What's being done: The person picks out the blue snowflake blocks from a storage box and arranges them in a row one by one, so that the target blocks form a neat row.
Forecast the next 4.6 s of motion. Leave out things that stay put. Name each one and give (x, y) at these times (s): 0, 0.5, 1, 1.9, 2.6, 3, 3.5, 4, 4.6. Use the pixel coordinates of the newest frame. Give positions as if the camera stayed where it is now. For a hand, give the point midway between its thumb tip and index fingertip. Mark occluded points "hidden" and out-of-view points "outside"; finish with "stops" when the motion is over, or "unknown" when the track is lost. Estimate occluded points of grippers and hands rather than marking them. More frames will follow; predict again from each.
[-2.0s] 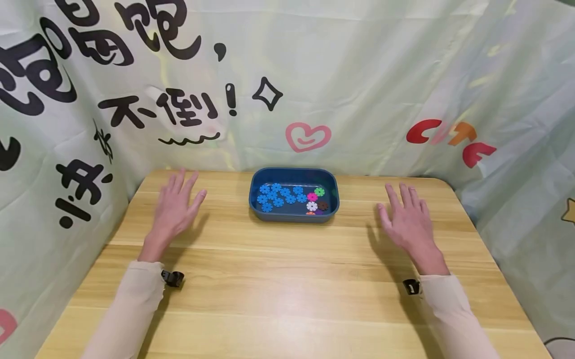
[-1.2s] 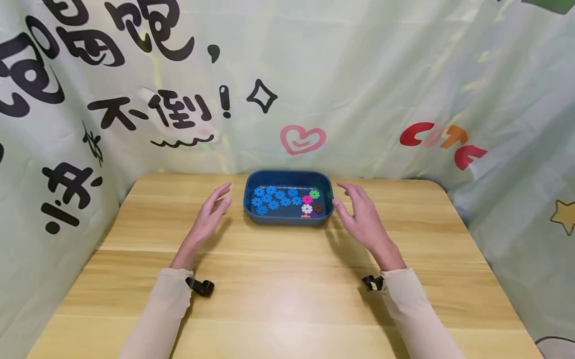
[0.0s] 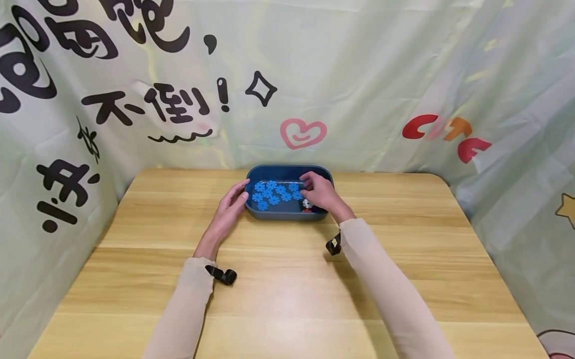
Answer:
blue snowflake block: (297, 195) (298, 196) (297, 195) (298, 183) (297, 194) (289, 208) (272, 221) (263, 234) (259, 241)
right hand: (305, 186) (303, 194) (303, 196) (303, 180) (301, 192) (292, 204) (275, 222) (266, 236) (262, 244)

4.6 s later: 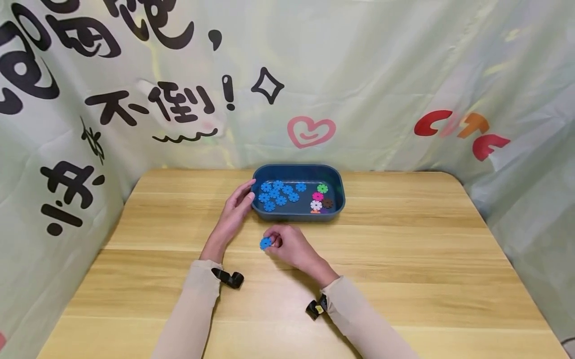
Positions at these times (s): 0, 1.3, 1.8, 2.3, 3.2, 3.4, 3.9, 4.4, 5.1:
blue snowflake block: (301, 186) (301, 186) (301, 186) (300, 187) (300, 190) (301, 189) (301, 187) (309, 183) (314, 190)
right hand: (269, 246) (289, 210) (305, 184) (304, 186) (304, 189) (304, 190) (306, 184) (313, 180) (317, 187)

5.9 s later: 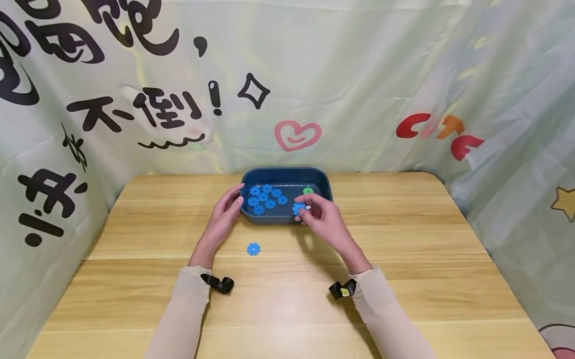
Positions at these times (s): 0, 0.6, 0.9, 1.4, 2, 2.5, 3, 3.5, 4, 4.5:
blue snowflake block: (299, 209) (285, 223) (276, 230) (269, 241) (268, 247) stops
right hand: (301, 207) (286, 224) (277, 232) (273, 243) (271, 250) (271, 252) (270, 251) (273, 239) (283, 210) (291, 193)

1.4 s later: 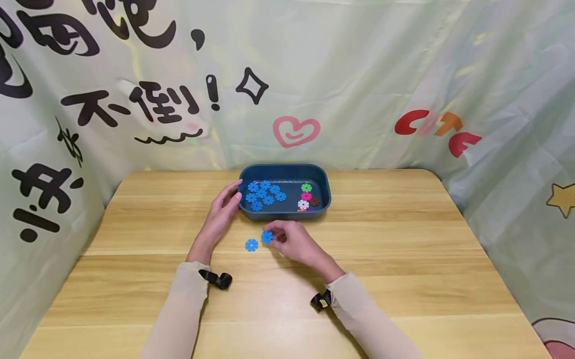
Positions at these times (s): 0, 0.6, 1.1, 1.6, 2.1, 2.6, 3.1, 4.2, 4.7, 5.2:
right hand: (271, 239) (270, 247) (269, 248) (269, 247) (271, 235) (281, 206) (289, 190) stops

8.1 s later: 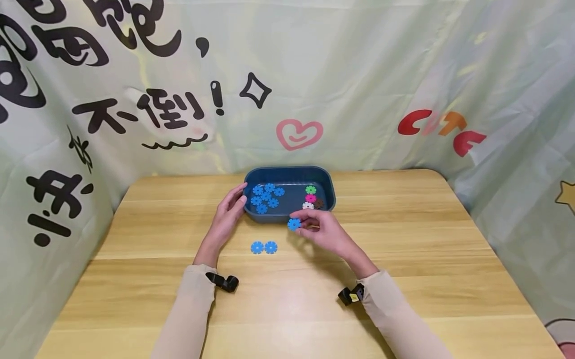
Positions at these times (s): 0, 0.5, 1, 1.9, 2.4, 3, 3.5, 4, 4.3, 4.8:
blue snowflake block: (295, 224) (290, 232) (286, 239) (285, 247) stops
right hand: (298, 226) (293, 233) (289, 243) (288, 250) (288, 250) (287, 246) (287, 226) (288, 195) (286, 185) (284, 188)

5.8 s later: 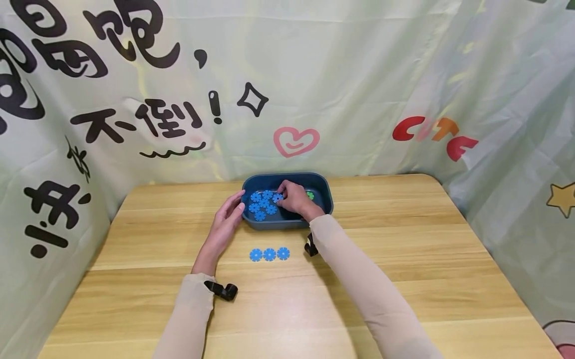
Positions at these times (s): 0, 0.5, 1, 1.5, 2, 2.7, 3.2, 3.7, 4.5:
blue snowflake block: (278, 198) (275, 196) (278, 192) (284, 194) (290, 195) (297, 203) (302, 213) (305, 224) (301, 236)
right hand: (282, 198) (282, 193) (283, 189) (286, 190) (292, 192) (300, 200) (305, 209) (308, 221) (304, 237)

